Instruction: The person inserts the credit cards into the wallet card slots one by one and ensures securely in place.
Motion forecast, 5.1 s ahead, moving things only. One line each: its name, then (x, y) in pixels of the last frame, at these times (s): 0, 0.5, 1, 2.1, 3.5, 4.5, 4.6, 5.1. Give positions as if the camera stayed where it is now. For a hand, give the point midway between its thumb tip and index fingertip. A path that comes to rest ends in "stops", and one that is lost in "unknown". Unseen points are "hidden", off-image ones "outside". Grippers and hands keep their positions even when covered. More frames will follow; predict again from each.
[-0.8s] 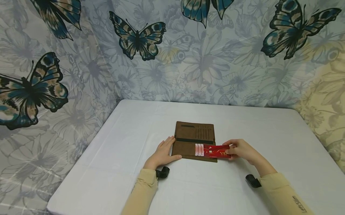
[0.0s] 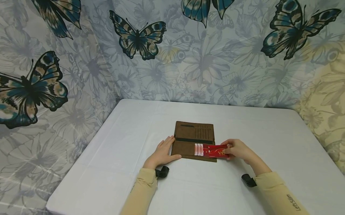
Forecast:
red VIP card: (217, 151) (213, 151) (212, 151) (210, 151) stops
right hand: (226, 148) (222, 148) (222, 149) (220, 148) (218, 146) (218, 144) (218, 144) (218, 151)

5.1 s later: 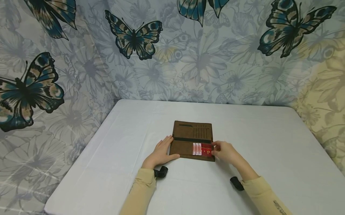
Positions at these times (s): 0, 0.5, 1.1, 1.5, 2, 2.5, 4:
right hand: (217, 149) (216, 155) (216, 156) stops

